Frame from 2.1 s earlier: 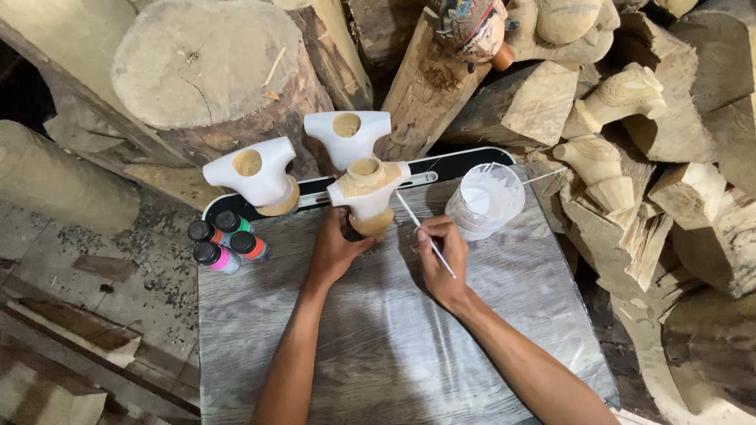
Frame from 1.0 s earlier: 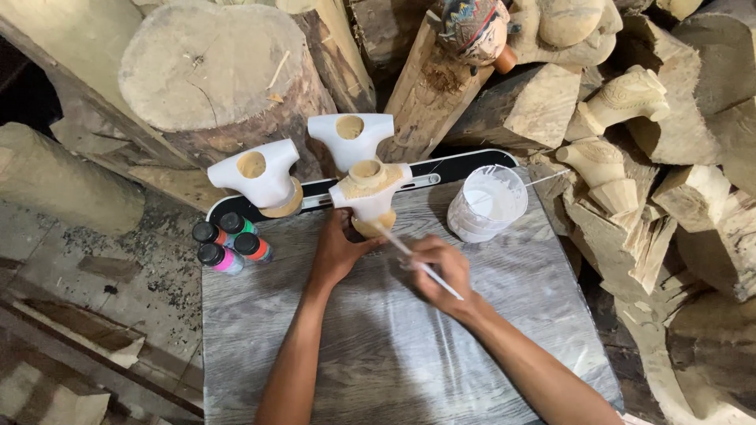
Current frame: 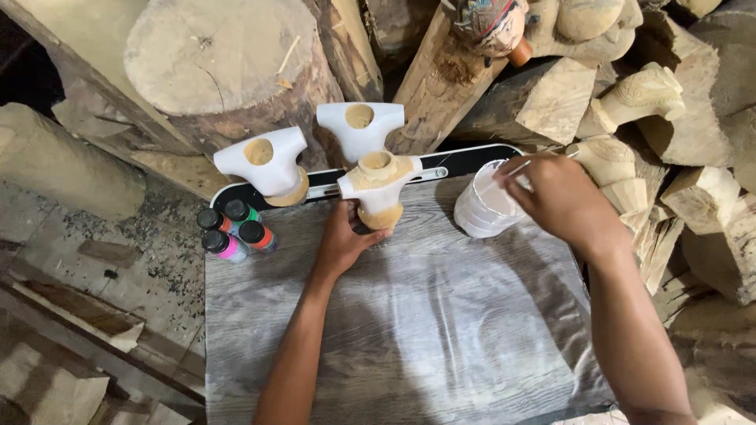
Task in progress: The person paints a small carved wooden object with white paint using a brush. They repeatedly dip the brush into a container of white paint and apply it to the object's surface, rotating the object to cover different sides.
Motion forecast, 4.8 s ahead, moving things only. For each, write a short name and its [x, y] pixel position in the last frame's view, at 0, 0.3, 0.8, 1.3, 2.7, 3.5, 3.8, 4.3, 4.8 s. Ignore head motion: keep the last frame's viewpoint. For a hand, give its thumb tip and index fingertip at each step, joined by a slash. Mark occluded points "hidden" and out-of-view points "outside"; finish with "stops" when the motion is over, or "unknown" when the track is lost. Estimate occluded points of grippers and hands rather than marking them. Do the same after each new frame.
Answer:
thin white paintbrush: [510, 175] [531, 160] [534, 159] [539, 166] [529, 167] [555, 160] [549, 183] [431, 245] [429, 241]
right hand: [495, 180]/[496, 179] [518, 163]/[517, 163] [520, 163]/[522, 159] [520, 170]/[532, 169] [513, 173]/[512, 170] [531, 172]/[540, 170] [541, 170]/[550, 174] [424, 247]/[420, 247] [421, 240]/[416, 238]

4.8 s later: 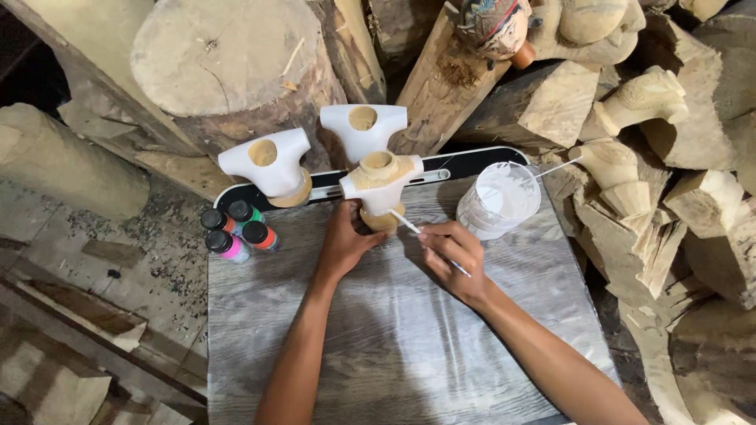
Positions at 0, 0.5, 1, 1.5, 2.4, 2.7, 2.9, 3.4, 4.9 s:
thin white paintbrush: [430, 243] [413, 252] [433, 242] [438, 240] [445, 230] [415, 253] [436, 237] [426, 245] [444, 233]
right hand: [422, 242]/[417, 239] [406, 252]/[403, 256] [424, 240]/[423, 240] [428, 237]/[428, 238] [438, 229]/[437, 230] [404, 254]/[401, 253] [429, 236]/[429, 237] [418, 244]/[419, 248] [436, 229]/[435, 232]

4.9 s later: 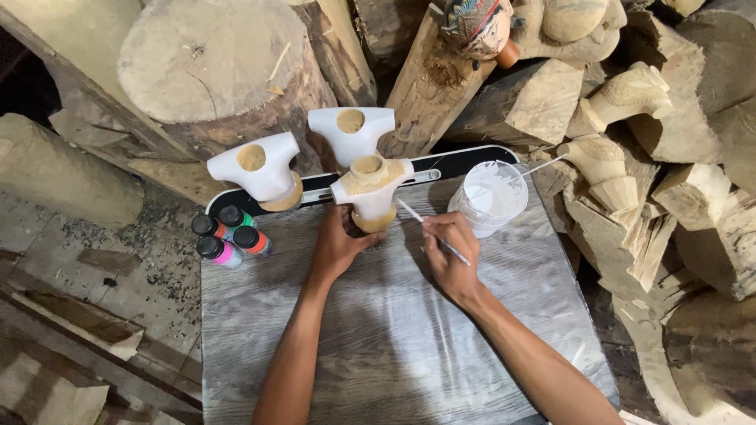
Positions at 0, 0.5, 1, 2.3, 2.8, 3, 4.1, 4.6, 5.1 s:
thin white paintbrush: [433, 231] [424, 240] [436, 229] [425, 241] [409, 247] [436, 231] [417, 243] [415, 246] [411, 251]
right hand: [426, 229]/[425, 231] [414, 239]/[410, 240] [428, 227]/[428, 225] [412, 237]/[412, 241] [401, 245]/[403, 251] [428, 227]/[431, 233] [407, 242]/[406, 242] [406, 249]/[409, 253] [399, 249]/[404, 257]

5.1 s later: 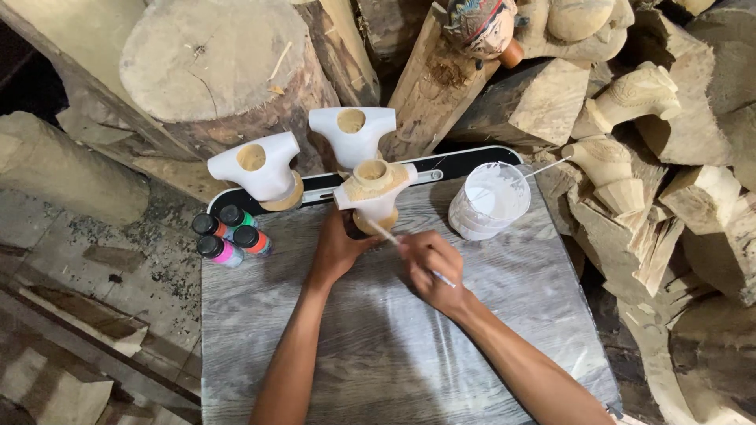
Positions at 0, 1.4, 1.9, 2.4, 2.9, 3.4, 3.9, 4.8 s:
partly painted carved wooden torso: [374, 194] [373, 192] [373, 192] [374, 193] [374, 193] [368, 197] [371, 202] [372, 211]
thin white paintbrush: [410, 253] [420, 246] [439, 230] [446, 226] [441, 228] [434, 259] [533, 192] [513, 192]
left hand: [382, 234]/[358, 190] [389, 233]/[360, 187] [387, 234]/[356, 188] [389, 235]/[359, 187] [385, 236]/[357, 191] [386, 234]/[364, 189] [377, 240]/[363, 195] [378, 242]/[370, 203]
right hand: [398, 251]/[402, 259] [412, 244]/[410, 243] [432, 226]/[433, 229] [440, 223]/[440, 225] [431, 229]/[432, 228] [417, 261]/[421, 260] [514, 201]/[512, 198] [503, 206]/[510, 209]

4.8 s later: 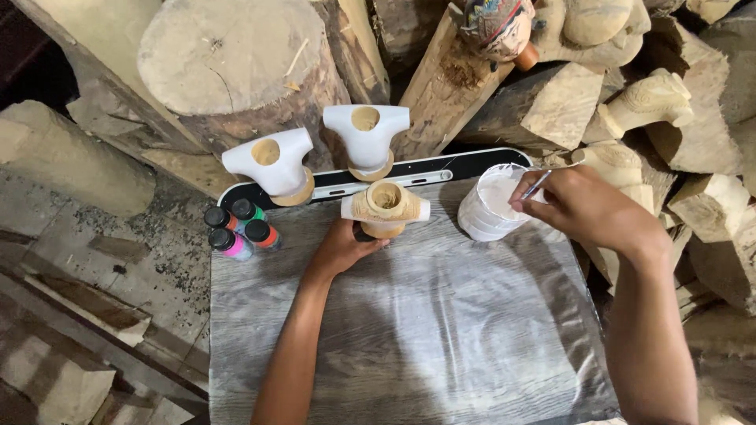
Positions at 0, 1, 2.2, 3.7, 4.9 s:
thin white paintbrush: [527, 194] [567, 200] [567, 201] [566, 147] [532, 164]
right hand: [517, 208]/[523, 210] [559, 214]/[544, 210] [556, 211]/[543, 209] [552, 151]/[544, 158] [518, 174]/[511, 178]

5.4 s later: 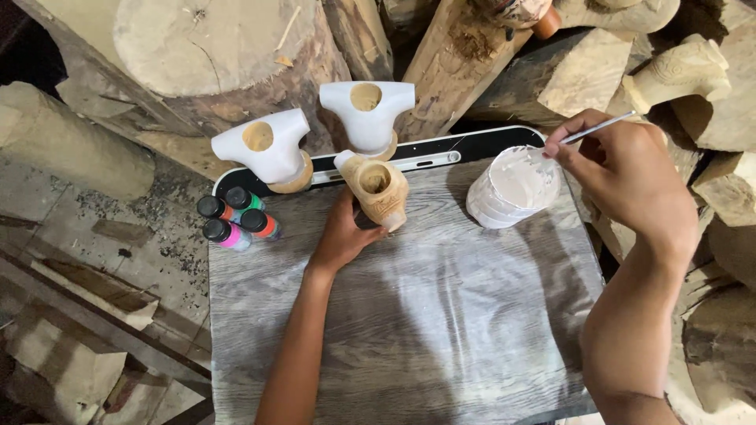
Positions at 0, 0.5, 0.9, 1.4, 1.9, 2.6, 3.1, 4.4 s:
partly painted carved wooden torso: [373, 190] [375, 177] [369, 175] stops
thin white paintbrush: [579, 136] [586, 180] [448, 247] [431, 240] [443, 232] [427, 240] [433, 236] [426, 237]
left hand: [395, 224]/[376, 179] [397, 226]/[380, 184] [402, 226]/[378, 181] [397, 220]/[370, 192] [397, 217]/[369, 193] [397, 217]/[372, 191] [402, 217]/[374, 192] [400, 216]/[373, 184]
right hand: [553, 148]/[549, 151] [576, 166]/[590, 166] [435, 245]/[439, 244] [420, 239]/[416, 239] [432, 230]/[432, 229] [415, 240]/[416, 244] [420, 235]/[424, 242] [415, 237]/[414, 239]

